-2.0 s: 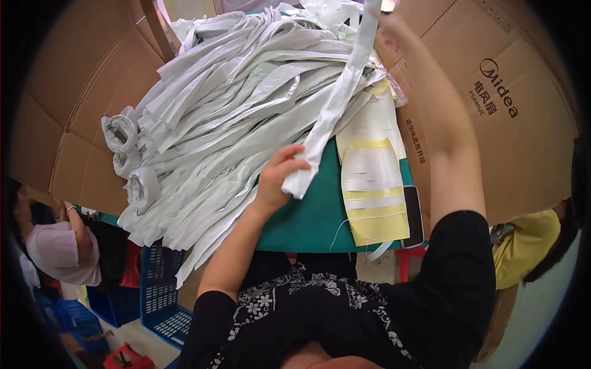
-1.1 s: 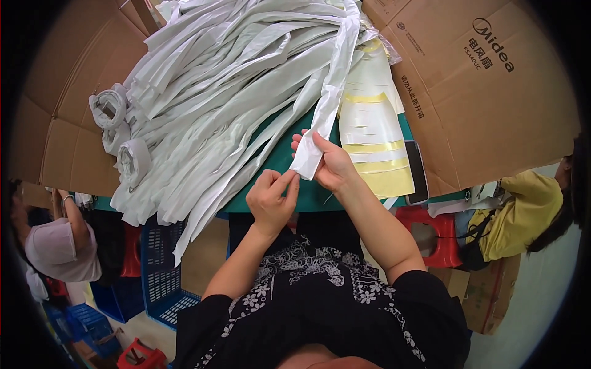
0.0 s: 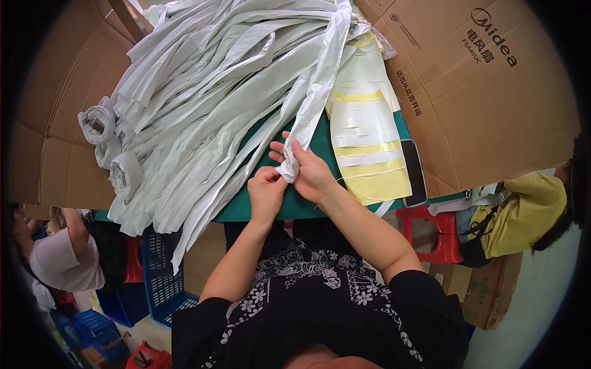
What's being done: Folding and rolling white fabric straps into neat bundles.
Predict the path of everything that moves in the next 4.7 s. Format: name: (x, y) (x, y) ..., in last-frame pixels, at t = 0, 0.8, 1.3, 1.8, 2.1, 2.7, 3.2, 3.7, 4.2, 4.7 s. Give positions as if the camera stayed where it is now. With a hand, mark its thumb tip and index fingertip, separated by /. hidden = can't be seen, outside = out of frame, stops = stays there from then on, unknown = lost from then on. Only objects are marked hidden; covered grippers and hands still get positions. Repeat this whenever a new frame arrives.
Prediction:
white wrapped strap: (315, 100) (307, 110) (323, 111) (324, 124) (323, 131) (322, 147) (334, 145) (332, 159) (329, 170) (323, 169)
left hand: (289, 172)/(286, 172) (283, 198)/(282, 198) (288, 213)/(285, 203) (305, 215)/(313, 211) (312, 174)/(301, 162) (315, 173)/(306, 172) (297, 159)/(297, 154) (325, 211)/(327, 201) (314, 181)/(315, 162) (323, 197)/(323, 188)
right hand: (297, 139)/(283, 136) (331, 61)/(315, 66) (306, 160)/(303, 156) (317, 149)/(304, 151) (325, 151)/(310, 146) (326, 191)/(319, 179) (334, 164)/(320, 158) (332, 169)/(322, 145) (325, 168)/(314, 159) (325, 176)/(315, 155)

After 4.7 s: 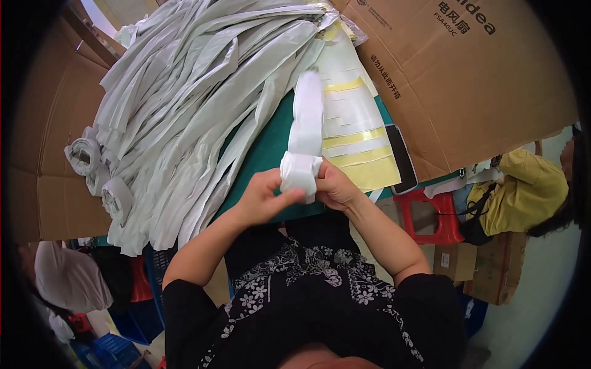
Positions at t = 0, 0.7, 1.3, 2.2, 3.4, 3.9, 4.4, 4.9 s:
white wrapped strap: (301, 169) (300, 170) (300, 195) (386, 154) (349, 157) (304, 160) (314, 155) (291, 156)
white adhesive label strip: (356, 148) (356, 148) (356, 148) (352, 152) (305, 137) (281, 184) (280, 169) hidden
left hand: (303, 198)/(303, 188) (294, 197)/(292, 188) (299, 203)/(305, 194) (339, 164)/(336, 157) (273, 135)/(293, 130) (297, 181)/(285, 177) (295, 177)/(275, 169) (292, 191)/(294, 175)
right hand: (305, 176)/(293, 155) (298, 173)/(295, 138) (309, 179)/(295, 177) (396, 162)/(388, 151) (351, 163)/(349, 155) (309, 170)/(319, 174) (308, 178)/(307, 169) (299, 192)/(298, 173)

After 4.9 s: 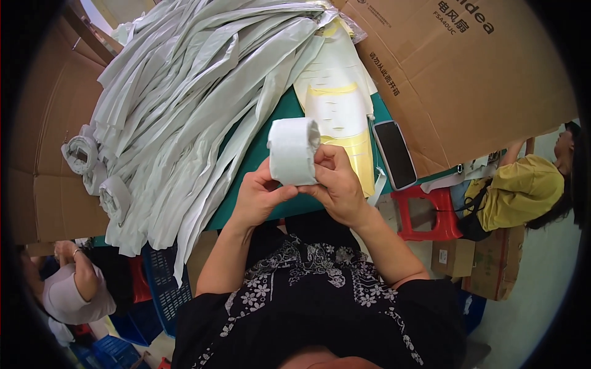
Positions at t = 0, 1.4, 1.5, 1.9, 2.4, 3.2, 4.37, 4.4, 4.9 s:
white wrapped strap: (294, 151) (277, 160) (285, 159) (291, 162) (292, 188) (299, 193) (123, 129) (95, 121) (89, 123)
white adhesive label strip: hidden (292, 161) (298, 165) (307, 159) (303, 176) (306, 187) hidden hidden hidden
yellow label backing sheet: (342, 131) (342, 131) (342, 131) (342, 131) (342, 131) (342, 131) (342, 131) (342, 131) (362, 115)
left hand: (295, 187)/(296, 171) (278, 197)/(286, 174) (279, 196)/(289, 173) (287, 192)/(287, 166) (292, 186)/(291, 177) (289, 210)/(290, 199) (135, 147)/(124, 136) (112, 134)/(98, 124) (218, 195)/(213, 192)
right hand: (302, 187)/(301, 169) (287, 201)/(291, 178) (289, 198)/(293, 181) (296, 196)/(298, 178) (301, 206)/(297, 188) (302, 191)/(294, 188) (285, 191)/(281, 162) (288, 191)/(283, 165) (326, 133)/(326, 112)

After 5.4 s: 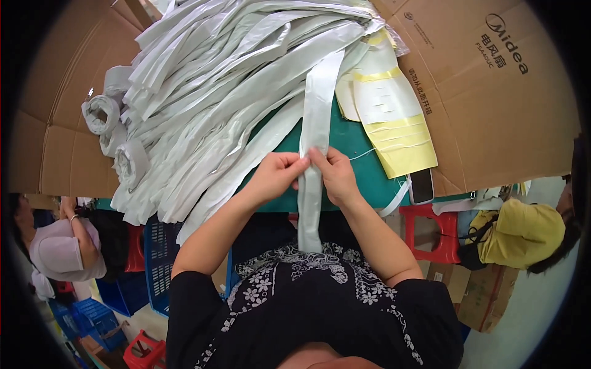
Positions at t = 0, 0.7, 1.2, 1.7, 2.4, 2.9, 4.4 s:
white wrapped strap: (315, 138) (310, 160) (317, 173) (318, 192) (317, 178) (319, 179) (319, 195)
left hand: (307, 160)/(309, 173) (303, 229)/(313, 224) (311, 229)/(291, 205) (305, 258)/(316, 253) (300, 198)/(307, 207) (317, 167)/(322, 178) (321, 224)/(320, 225)
right hand: (311, 151)/(305, 156) (312, 147)/(306, 146) (334, 151)/(330, 136) (335, 179)/(319, 176) (316, 179)/(308, 156) (328, 188)/(329, 176) (327, 191)/(307, 183)

